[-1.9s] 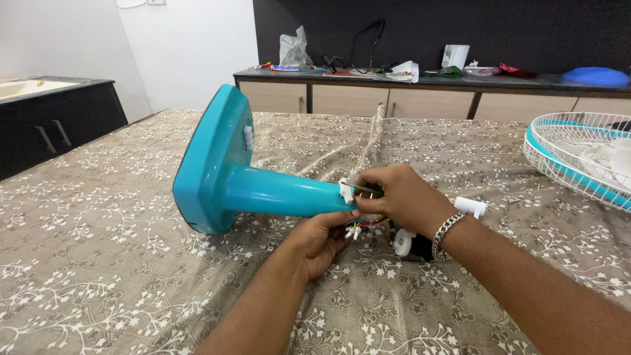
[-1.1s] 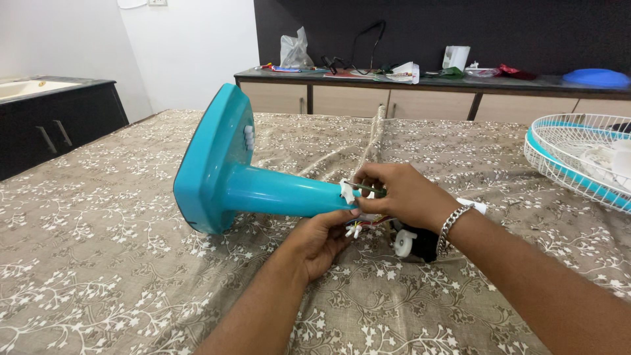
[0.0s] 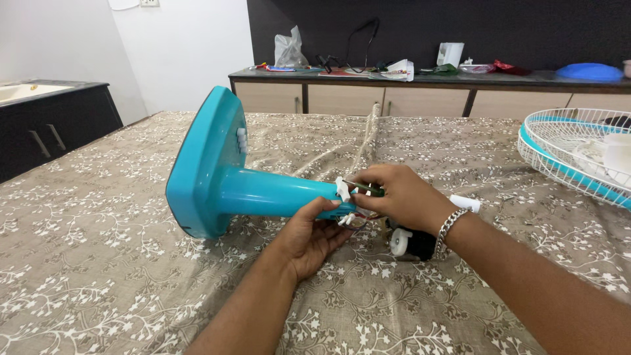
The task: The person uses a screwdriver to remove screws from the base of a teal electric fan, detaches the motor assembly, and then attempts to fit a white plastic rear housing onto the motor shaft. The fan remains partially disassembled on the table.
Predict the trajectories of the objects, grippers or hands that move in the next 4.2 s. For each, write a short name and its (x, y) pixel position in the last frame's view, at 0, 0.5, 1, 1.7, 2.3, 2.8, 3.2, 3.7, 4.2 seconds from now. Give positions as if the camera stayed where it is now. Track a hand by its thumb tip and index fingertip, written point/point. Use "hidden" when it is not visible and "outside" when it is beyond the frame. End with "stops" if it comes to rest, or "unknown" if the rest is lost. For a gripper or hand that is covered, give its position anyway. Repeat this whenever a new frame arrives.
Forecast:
right hand: (355, 200)/(351, 185) (355, 201)/(351, 189) (353, 200)/(355, 185) (356, 199)/(352, 185) (354, 200)/(356, 190) (354, 201)/(355, 186) (358, 199)/(352, 188) (352, 200)/(364, 191) (354, 198)/(351, 186)

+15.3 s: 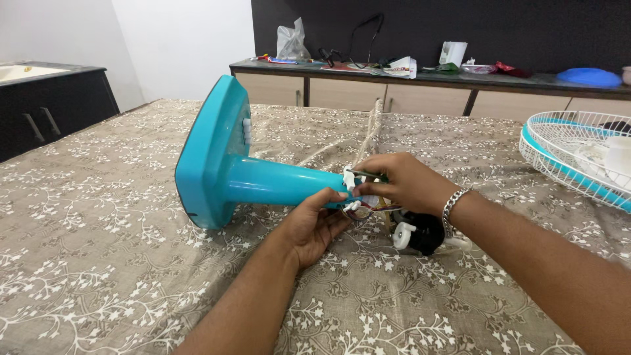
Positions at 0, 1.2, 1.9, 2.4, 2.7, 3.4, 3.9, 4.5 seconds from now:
green screwdriver: (370, 175) (378, 174) (362, 180) (352, 163) (351, 166) (358, 161) (350, 171) (353, 166)
right hand: (357, 191)/(351, 175) (364, 185)/(337, 178) (350, 199)/(337, 187) (339, 182)/(337, 169) (341, 187)/(332, 170) (347, 192)/(339, 180) (343, 197)/(335, 177) (353, 195)/(335, 169)

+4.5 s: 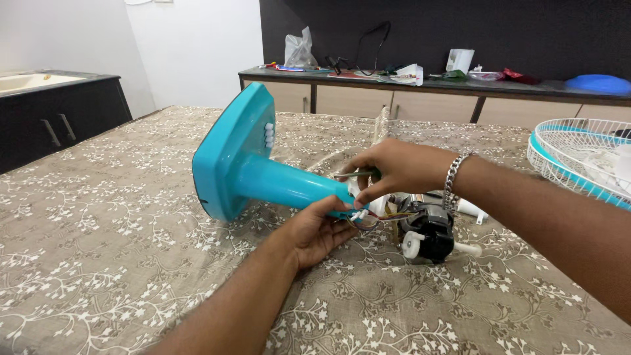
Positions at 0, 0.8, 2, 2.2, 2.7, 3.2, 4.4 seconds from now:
teal fan base and stand: (254, 174) (257, 173) (256, 171) (257, 170) (256, 171) (256, 167) (267, 131)
green screwdriver: (359, 174) (367, 178) (362, 175) (362, 175) (393, 150) hidden (490, 127)
black and silver fan motor: (427, 230) (427, 230) (427, 230) (427, 230) (427, 230) (430, 200) (445, 183)
left hand: (344, 205)/(351, 205) (343, 206)/(356, 204) (350, 208)/(360, 203) (349, 209)/(359, 204) (350, 205)/(357, 204) (348, 193)/(356, 196) (342, 127)/(359, 137)
right hand: (359, 202)/(341, 176) (367, 203)/(346, 192) (363, 207)/(346, 182) (365, 205)/(361, 183) (381, 178)/(405, 169) (416, 256)/(410, 224) (445, 174)/(467, 142)

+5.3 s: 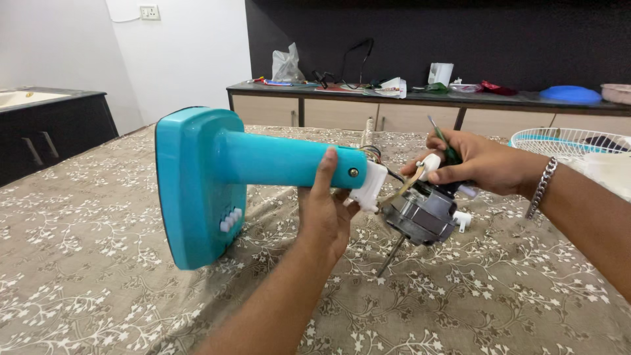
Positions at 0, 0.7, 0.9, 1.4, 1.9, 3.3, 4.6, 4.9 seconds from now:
teal fan base and stand: (232, 168) (233, 169) (233, 167) (235, 171) (227, 177) (232, 187) (229, 196) (229, 196)
green screwdriver: (446, 146) (420, 169) (420, 169) (422, 172) (414, 174) (381, 159) (364, 170) (365, 170)
black and silver fan motor: (422, 211) (412, 219) (412, 219) (414, 222) (408, 222) (405, 231) stops
left hand: (331, 155)/(321, 155) (336, 177)/(317, 179) (335, 178)/(316, 180) (341, 169)/(314, 179) (331, 185)/(312, 189) (323, 188)/(307, 194) (322, 194)/(302, 201) (320, 193)/(301, 203)
right hand: (430, 176)/(428, 153) (400, 189)/(406, 177) (400, 187)/(412, 176) (400, 185)/(414, 182) (398, 185)/(409, 187) (390, 148)/(382, 150) (367, 168)/(360, 140) (365, 171)/(358, 144)

